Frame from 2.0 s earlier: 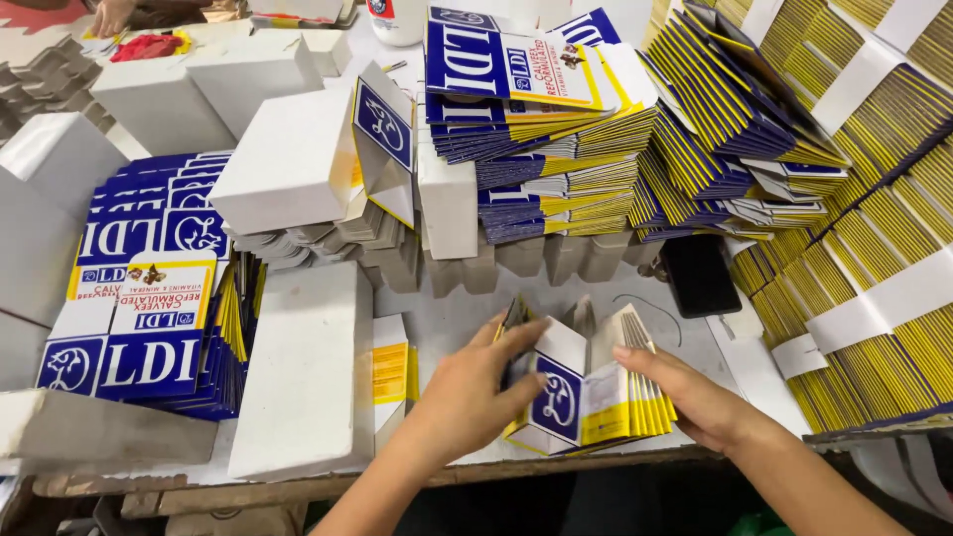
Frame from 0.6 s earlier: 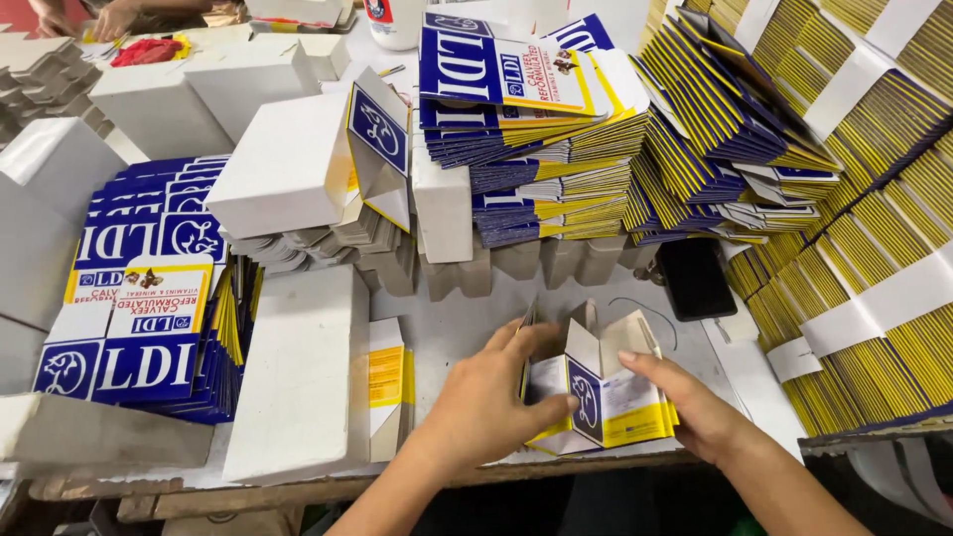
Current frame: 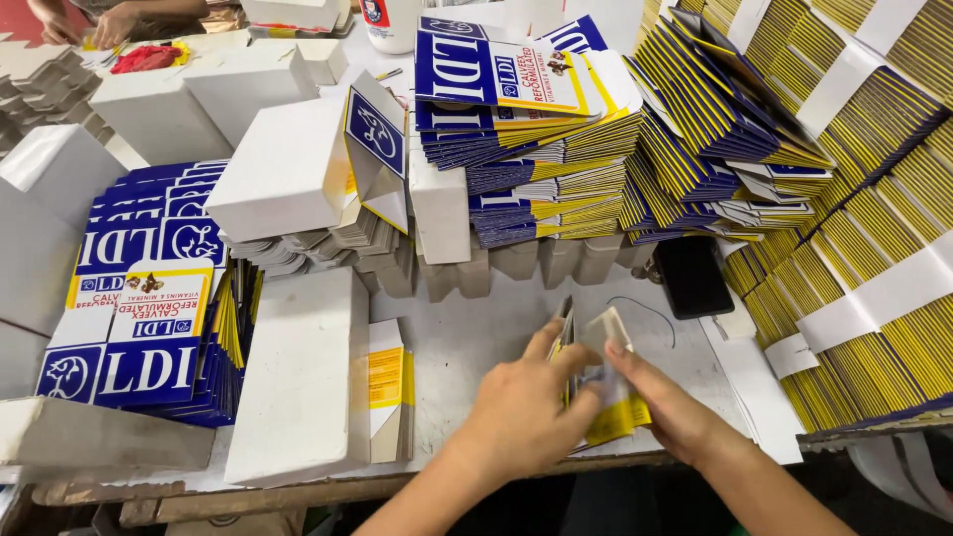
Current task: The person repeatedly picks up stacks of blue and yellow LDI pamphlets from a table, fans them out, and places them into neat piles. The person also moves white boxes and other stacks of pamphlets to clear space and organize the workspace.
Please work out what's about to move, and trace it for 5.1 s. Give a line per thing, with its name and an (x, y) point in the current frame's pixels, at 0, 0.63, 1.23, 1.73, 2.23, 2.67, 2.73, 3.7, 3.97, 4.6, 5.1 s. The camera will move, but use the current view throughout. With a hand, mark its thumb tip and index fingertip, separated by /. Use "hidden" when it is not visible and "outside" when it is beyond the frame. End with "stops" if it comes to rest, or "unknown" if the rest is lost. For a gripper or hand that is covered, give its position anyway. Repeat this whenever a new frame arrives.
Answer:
bundle of blue and yellow LDI cartons: (599, 381) (595, 391) (523, 394) (510, 388) (488, 379) (482, 373) stops
bundle of blue and yellow LDI cartons: (707, 92) (707, 92) (707, 92) (707, 92) (707, 92) (707, 92) (707, 92) (696, 87) (693, 76) (678, 248) (667, 374)
left hand: (597, 398)/(583, 351) (606, 495)/(536, 360) (521, 438)/(460, 382) (506, 408)/(490, 390) (506, 457)/(505, 400) (485, 427)/(484, 386) (486, 429)/(484, 388) (483, 433)/(481, 391) (482, 432)/(480, 391) (541, 454)/(504, 402) (727, 446)/(702, 363)
right hand: (622, 348)/(588, 372) (627, 365)/(605, 350) (602, 378)/(584, 388) (610, 411)/(589, 389) (527, 351)/(522, 345) (687, 256)/(682, 230) (731, 212)/(739, 165) (705, 162)/(713, 42) (725, 133)/(726, 33) unknown

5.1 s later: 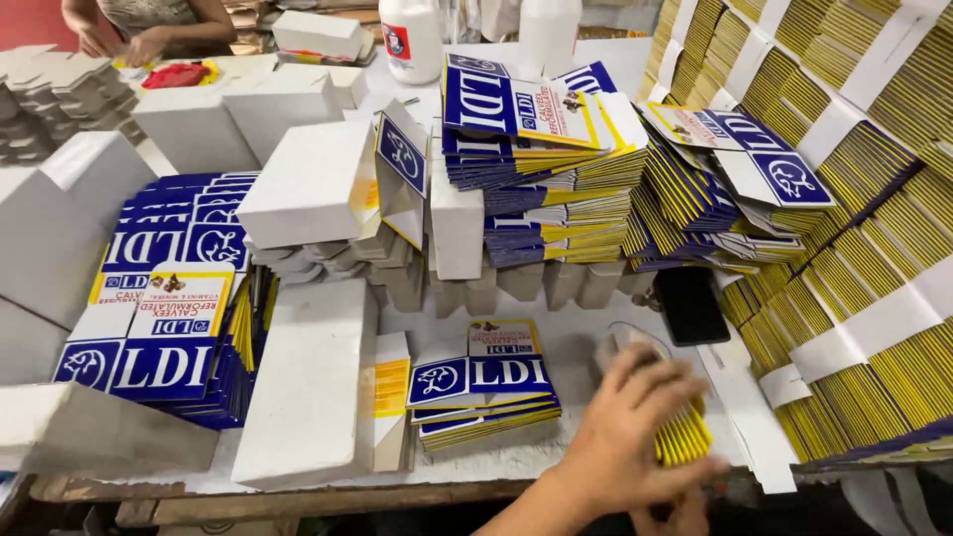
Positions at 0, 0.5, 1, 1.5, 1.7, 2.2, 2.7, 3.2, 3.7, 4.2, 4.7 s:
bundle of blue and yellow LDI cartons: (663, 405) (679, 410) (681, 417) (689, 423) (678, 424) (671, 424) (659, 418) (662, 418) (665, 416) (667, 417) (677, 420)
left hand: (718, 472)/(695, 389) (717, 501)/(697, 400) (668, 446)/(618, 339) (644, 427)/(642, 380) (677, 440)/(641, 377) (649, 426)/(627, 349) (665, 431)/(634, 354) (653, 427)/(618, 342) (655, 421)/(642, 386) (649, 424)/(647, 364) (683, 450)/(656, 396)
right hand: (645, 489)/(661, 473) (763, 400)/(694, 363) (697, 406)/(676, 383) (701, 406)/(676, 410) (689, 408)/(669, 395) (680, 400)/(656, 410) (670, 398)/(643, 390) (684, 406)/(652, 407) (682, 403)/(652, 404) (684, 404)/(652, 408) (695, 405)/(660, 408)

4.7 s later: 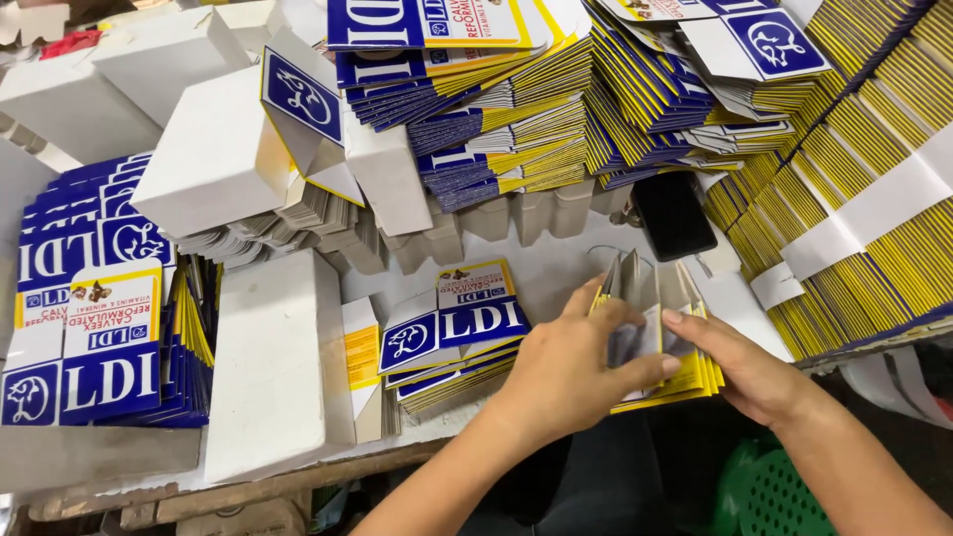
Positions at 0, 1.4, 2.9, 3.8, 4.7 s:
bundle of blue and yellow LDI cartons: (655, 335) (667, 324) (489, 315) (430, 297) (430, 297)
bundle of blue and yellow LDI cartons: (727, 34) (727, 34) (727, 34) (689, 27) hidden
left hand: (662, 369)/(631, 314) (708, 375)/(655, 312) (447, 390)/(402, 234) (470, 401)/(451, 327) (504, 368)/(478, 312)
right hand: (677, 313)/(642, 321) (694, 307)/(663, 312) (491, 404)/(490, 424) (712, 133)/(744, 17) unknown

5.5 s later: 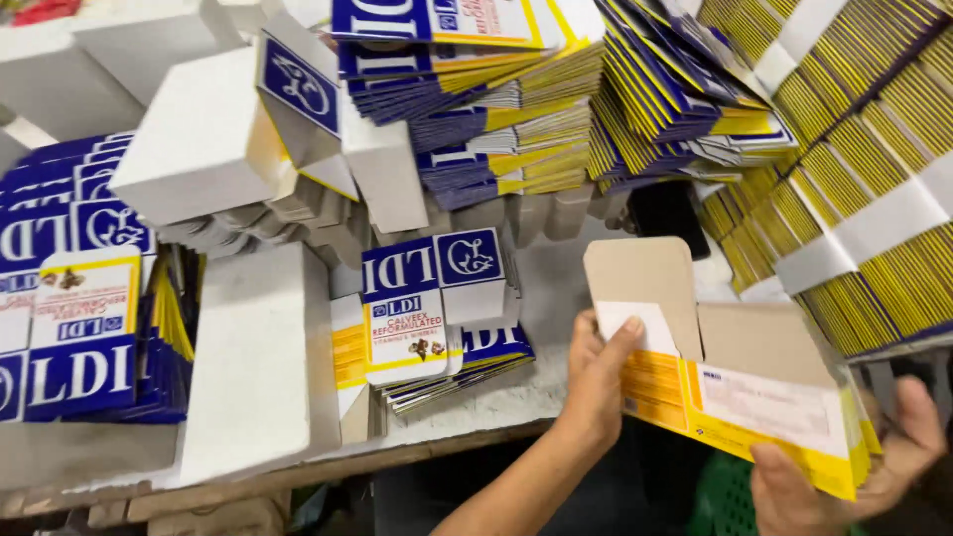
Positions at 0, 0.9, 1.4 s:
bundle of blue and yellow LDI cartons: (722, 372) (672, 340) (662, 338)
left hand: (633, 334)/(625, 319) (630, 326)/(634, 278) (644, 346)/(618, 294)
right hand: (760, 428)/(889, 387) (670, 326)/(666, 278) (680, 309)/(651, 287)

